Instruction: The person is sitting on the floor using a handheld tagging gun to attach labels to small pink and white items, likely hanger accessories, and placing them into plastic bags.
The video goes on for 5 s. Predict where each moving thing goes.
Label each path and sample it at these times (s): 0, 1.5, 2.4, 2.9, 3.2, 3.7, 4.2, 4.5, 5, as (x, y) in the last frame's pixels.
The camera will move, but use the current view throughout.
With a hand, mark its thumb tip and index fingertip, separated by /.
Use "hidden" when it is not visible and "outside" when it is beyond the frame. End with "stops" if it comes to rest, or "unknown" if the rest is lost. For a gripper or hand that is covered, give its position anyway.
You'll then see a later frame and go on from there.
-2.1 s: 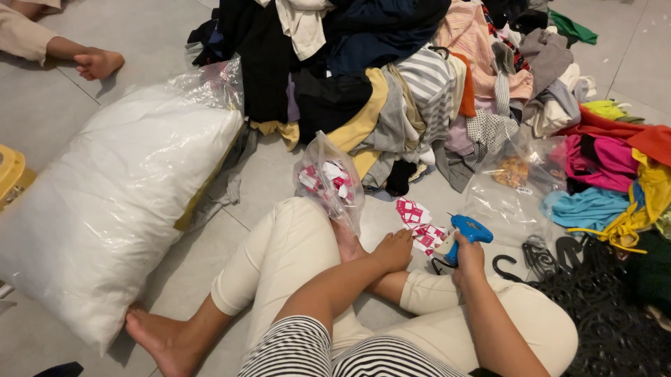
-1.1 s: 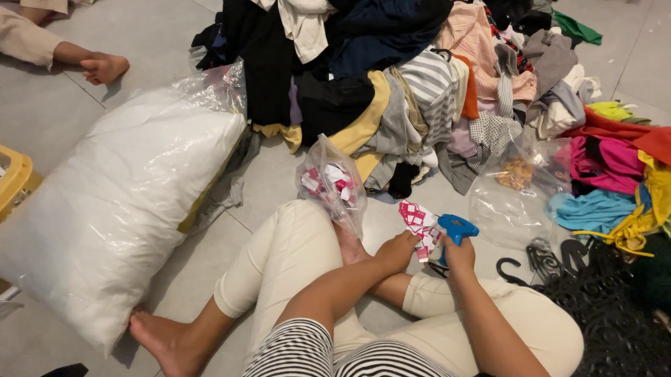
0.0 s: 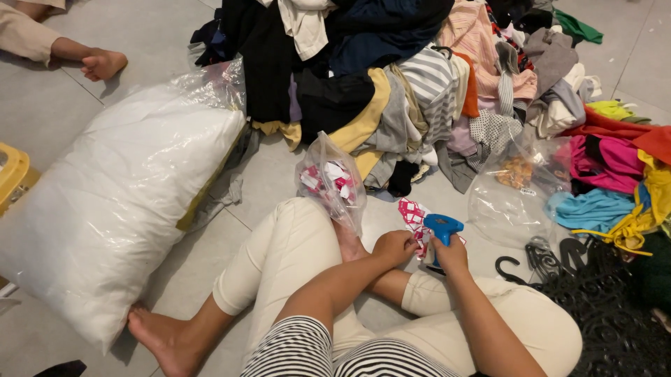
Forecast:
pink and white tag: (415, 245) (412, 246) (404, 234) (408, 233) hidden hidden hidden (409, 245) hidden
left hand: (415, 246)/(410, 244) (412, 245)/(414, 242) (403, 235)/(403, 233) (404, 242)/(404, 238) (399, 238)/(399, 236) (406, 232)/(401, 237) (410, 238)/(406, 243) (413, 247)/(408, 243) (411, 242)/(407, 242)

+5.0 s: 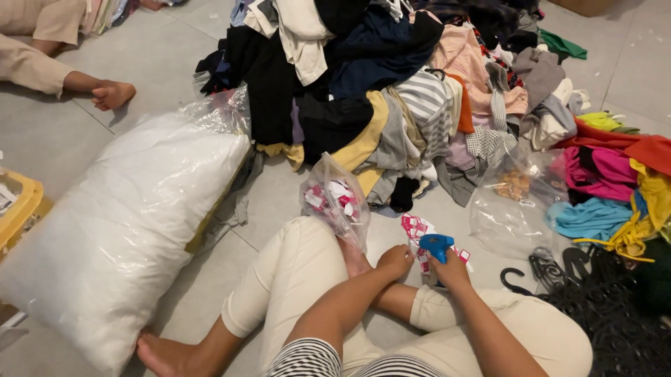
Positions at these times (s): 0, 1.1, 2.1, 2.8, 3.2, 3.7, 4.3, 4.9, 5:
left hand: (412, 256)/(409, 256) (400, 249)/(402, 251) (402, 256)/(406, 254) (406, 261)/(408, 260) (406, 261)/(409, 261) (410, 266)/(410, 265) stops

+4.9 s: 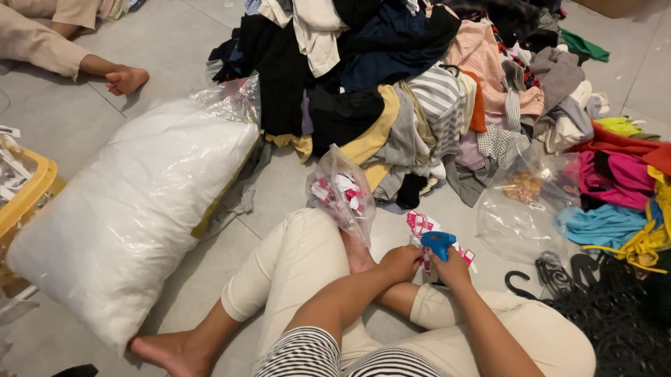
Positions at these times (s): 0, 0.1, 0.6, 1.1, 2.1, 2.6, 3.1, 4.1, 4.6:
pink and white tag: (420, 259) (421, 258) (420, 259) (421, 258) (411, 257) (409, 249) stops
left hand: (418, 262)/(419, 260) (419, 261)/(419, 260) (418, 261)/(418, 260) (418, 262)/(419, 259) (411, 258)/(411, 258) (405, 251)/(408, 250) stops

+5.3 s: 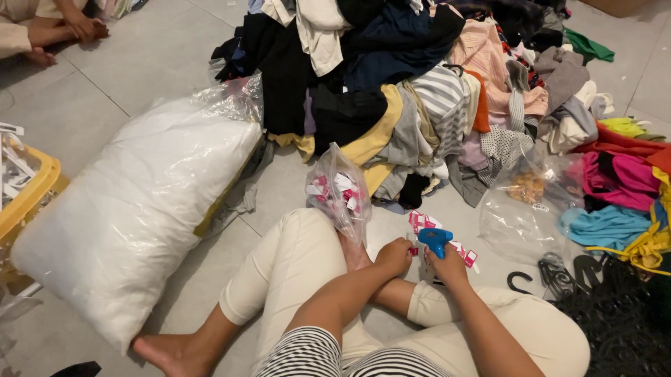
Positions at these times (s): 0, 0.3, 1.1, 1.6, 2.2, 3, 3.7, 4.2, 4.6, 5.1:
blue tagging gun: (434, 239) (434, 239) (434, 244) (432, 244) (432, 245) (429, 246) (416, 238) stops
pink and white tag: (413, 251) (413, 252) (406, 246) (405, 245) (405, 247) (405, 250) (405, 253) (403, 255) (402, 258) (400, 261)
left hand: (409, 252)/(410, 249) (408, 251)/(410, 250) (403, 248)/(403, 243) (402, 244)/(403, 237) (403, 249)/(402, 246) (404, 251)/(402, 249) stops
right hand: (428, 250)/(442, 247) (428, 251)/(442, 247) (425, 252)/(442, 246) (429, 255)/(440, 246) (428, 255)/(440, 247) (426, 257)/(439, 249) (418, 254)/(426, 244) stops

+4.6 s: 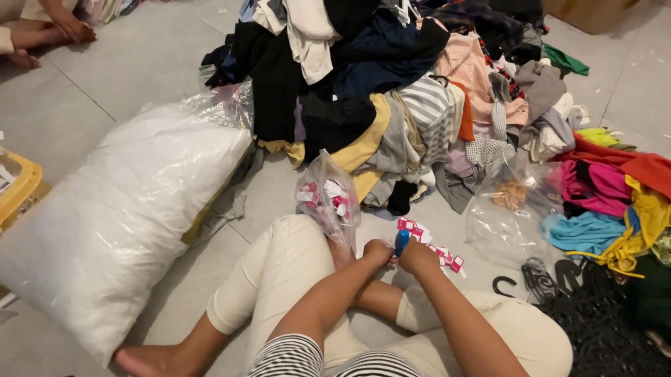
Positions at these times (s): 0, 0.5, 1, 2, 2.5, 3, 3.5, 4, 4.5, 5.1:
blue tagging gun: (402, 241) (402, 242) (414, 246) (452, 245) (450, 247) (466, 247) (473, 252) (470, 251) (465, 247) (464, 246)
pink and white tag: (392, 261) (390, 263) (392, 251) (322, 190) hidden hidden hidden hidden hidden hidden
left hand: (393, 252)/(393, 253) (394, 256)/(394, 255) (392, 250)/(390, 249) (324, 191)/(322, 185) (322, 193)/(318, 182) (402, 222)/(409, 216) (427, 267)/(404, 223) (420, 272)/(407, 234) (413, 258)/(413, 241) (413, 249)/(417, 243)
right hand: (405, 254)/(413, 247) (408, 256)/(413, 248) (411, 259)/(424, 252) (442, 249)/(454, 250) (438, 248)/(452, 250) (460, 242)/(461, 246) (466, 250)/(468, 253) (461, 248)/(465, 252) (455, 244)/(464, 248) (453, 242)/(465, 249)

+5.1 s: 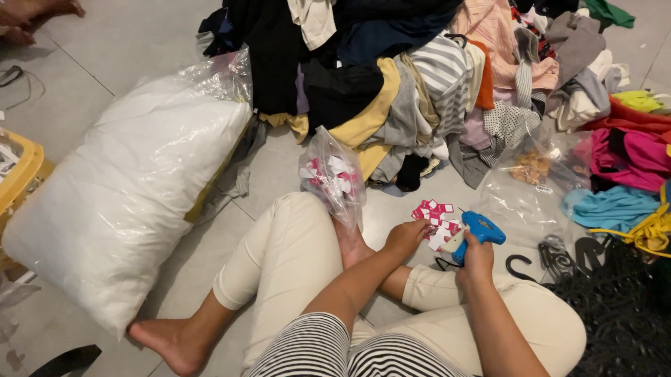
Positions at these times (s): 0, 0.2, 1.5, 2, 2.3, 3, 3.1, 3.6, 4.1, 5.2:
blue tagging gun: (479, 229) (478, 229) (470, 230) (443, 232) (434, 233) (428, 231) (426, 231) (427, 227) (418, 235) (415, 234)
pink and white tag: (431, 229) (428, 229) (425, 264) (410, 248) (404, 243) (400, 239) (401, 241) (397, 237) (399, 243) (401, 243)
left hand: (424, 231)/(429, 225) (422, 225)/(425, 224) (417, 255)/(424, 246) (413, 252)/(411, 242) (408, 248)/(406, 237) (395, 238)/(396, 233) (395, 239)/(397, 237) (389, 236)/(391, 233) (388, 241)/(390, 240) (392, 245)/(389, 240)
right hand: (467, 226)/(480, 232) (464, 225)/(477, 230) (461, 234)/(462, 231) (430, 239)/(444, 235) (424, 242)/(437, 238) (425, 248)/(434, 233) (419, 253)/(430, 233) (428, 247)/(437, 227) (424, 251)/(430, 231) (418, 251)/(424, 231)

